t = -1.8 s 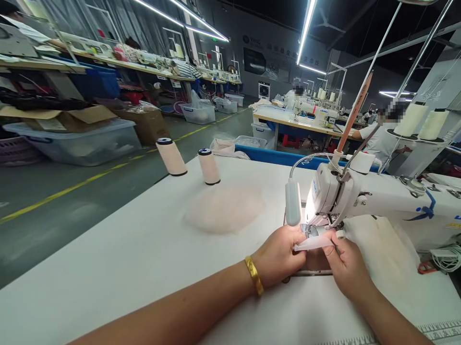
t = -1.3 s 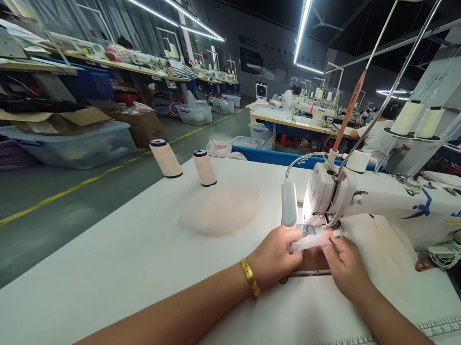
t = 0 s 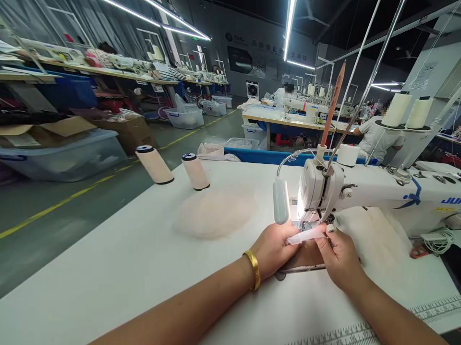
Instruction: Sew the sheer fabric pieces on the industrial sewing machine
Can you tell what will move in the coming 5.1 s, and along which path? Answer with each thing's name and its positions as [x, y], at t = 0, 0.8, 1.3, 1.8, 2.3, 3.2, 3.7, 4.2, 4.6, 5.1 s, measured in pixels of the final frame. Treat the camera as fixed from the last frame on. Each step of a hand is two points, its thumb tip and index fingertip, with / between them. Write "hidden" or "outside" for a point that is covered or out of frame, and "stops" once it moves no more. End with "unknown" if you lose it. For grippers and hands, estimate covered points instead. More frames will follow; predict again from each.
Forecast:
sheer pale pink fabric piece: [306, 236] [305, 236] [306, 237] [306, 237] [307, 237] [306, 238] [305, 257] [306, 258] [307, 256] [303, 239]
left hand: [296, 242]/[294, 251] [294, 246]/[289, 251] [296, 247]/[291, 252] [300, 245]/[291, 253] [302, 250]/[293, 253] [300, 254]/[292, 256] [303, 254]/[298, 268] [300, 266]/[302, 281] [295, 257]/[301, 269] [303, 237]/[296, 252]
right hand: [318, 232]/[312, 242] [319, 230]/[314, 240] [318, 231]/[313, 241] [318, 233]/[312, 241] [319, 232]/[313, 238] [319, 232]/[316, 240] [315, 249]/[312, 260] [314, 269]/[316, 277] [317, 259]/[317, 267] [313, 238]/[307, 244]

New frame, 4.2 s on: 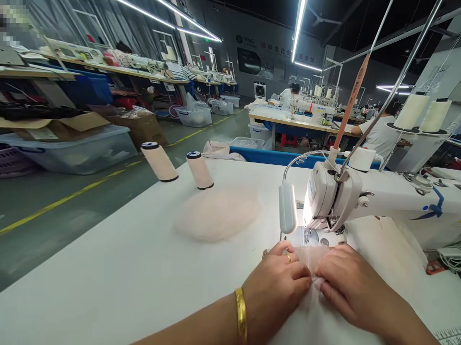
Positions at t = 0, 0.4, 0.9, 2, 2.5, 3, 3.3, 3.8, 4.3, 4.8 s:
sheer pale pink fabric piece: [312, 268] [313, 265] [309, 246] [309, 255] [308, 254] [307, 246] [306, 244] [307, 242] [306, 259] [305, 264]
left hand: [306, 278]/[308, 294] [300, 266]/[307, 280] [310, 244]/[301, 261] [295, 263]/[302, 272] [293, 264]/[301, 269] [295, 247]/[300, 258] [294, 244]/[298, 255] [292, 243]/[298, 254] [302, 253]/[293, 263] [300, 262]/[298, 274]
right hand: [321, 281]/[323, 291] [323, 270]/[323, 279] [320, 246]/[313, 252] [327, 264]/[316, 272] [327, 263]/[311, 267] [329, 260]/[311, 258] [329, 257]/[307, 249] [326, 255]/[307, 248] [317, 265]/[301, 256] [323, 267]/[308, 271]

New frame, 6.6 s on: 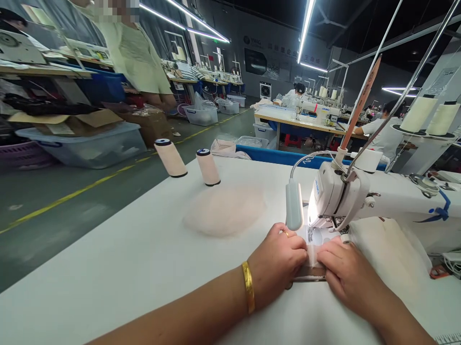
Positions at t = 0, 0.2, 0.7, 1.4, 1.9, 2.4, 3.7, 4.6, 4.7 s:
sheer pale pink fabric piece: [312, 255] [311, 254] [311, 244] [310, 240] [303, 266] [288, 269] [300, 267] [304, 261] [305, 260]
left hand: [297, 260]/[304, 269] [295, 264]/[308, 269] [294, 253]/[302, 259] [300, 245]/[299, 241] [299, 254]/[289, 270] [264, 269]/[270, 262] [297, 256]/[297, 251] [309, 257]/[296, 266] [311, 256]/[297, 266]
right hand: [332, 266]/[325, 276] [329, 266]/[318, 274] [333, 259]/[317, 262] [333, 252]/[315, 247] [317, 265]/[299, 261] [314, 279]/[290, 273] [308, 269]/[313, 267] [311, 265]/[313, 256] [305, 269]/[311, 255]

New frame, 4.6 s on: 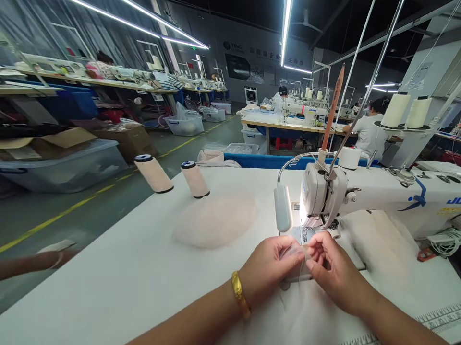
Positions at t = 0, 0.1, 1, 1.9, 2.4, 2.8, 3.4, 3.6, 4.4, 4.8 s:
sheer pale pink fabric piece: [299, 261] [300, 259] [300, 261] [301, 261] [300, 260] [301, 261] [305, 263] [307, 263] [307, 258] [308, 257]
left hand: [303, 256]/[291, 267] [304, 255]/[292, 266] [306, 256]/[304, 264] [309, 263]/[300, 264] [309, 260]/[304, 258] [302, 260]/[292, 266] [298, 260]/[301, 274] [297, 260]/[298, 274] [297, 254]/[299, 262] [300, 261]/[297, 264]
right hand: [305, 263]/[308, 255] [300, 268]/[305, 254] [310, 253]/[311, 263] [308, 255]/[310, 265] [309, 253]/[310, 264] [311, 256]/[312, 263] [312, 250]/[311, 257] [314, 252]/[309, 262] [317, 246]/[307, 247] [321, 249]/[306, 247]

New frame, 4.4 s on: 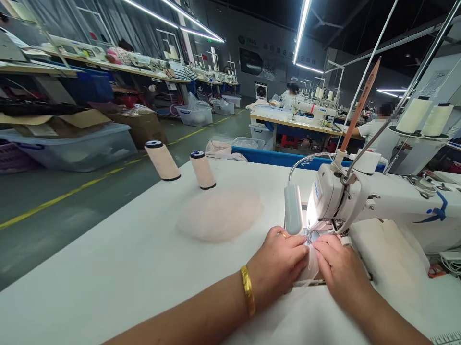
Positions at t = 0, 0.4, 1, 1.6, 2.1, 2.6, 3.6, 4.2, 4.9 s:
sheer pale pink fabric piece: [311, 262] [312, 261] [311, 257] [312, 262] [310, 259] [311, 258] [309, 248] [311, 247] [320, 255]
left hand: [301, 257]/[303, 265] [304, 264]/[300, 267] [300, 261]/[304, 263] [288, 274]/[301, 283] [288, 275]/[297, 279] [294, 268]/[303, 275] [298, 247]/[301, 260] [303, 242]/[296, 249] [310, 279]/[306, 275]
right hand: [322, 251]/[311, 250] [326, 254]/[310, 250] [322, 254]/[317, 263] [325, 276]/[316, 286] [329, 274]/[313, 279] [328, 268]/[310, 273] [329, 259]/[308, 253] [334, 250]/[320, 249] [340, 252]/[329, 256]

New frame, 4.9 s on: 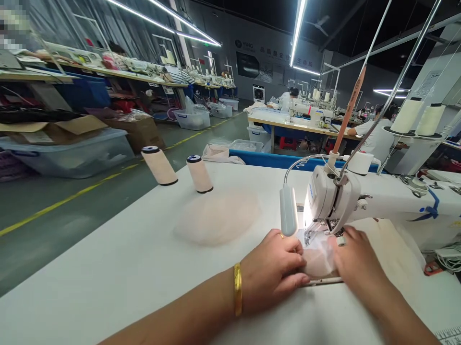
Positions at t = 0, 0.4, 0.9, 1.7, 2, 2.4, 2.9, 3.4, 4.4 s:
sheer pale pink fabric piece: [317, 256] [311, 257] [311, 255] [311, 255] [310, 246] [308, 243] [300, 238] [286, 221] [206, 221]
left hand: [307, 280]/[303, 277] [300, 264]/[302, 271] [300, 264]/[306, 272] [302, 263]/[308, 270] [299, 257]/[303, 265] [297, 252]/[301, 261] [300, 223]/[297, 226] [289, 210]/[287, 213] [195, 191]/[193, 204]
right hand: [337, 253]/[327, 257] [326, 268]/[311, 274] [327, 266]/[309, 267] [330, 262]/[312, 261] [330, 262]/[312, 263] [328, 263]/[309, 265] [327, 259]/[309, 254] [323, 263]/[303, 259] [228, 198]/[243, 206]

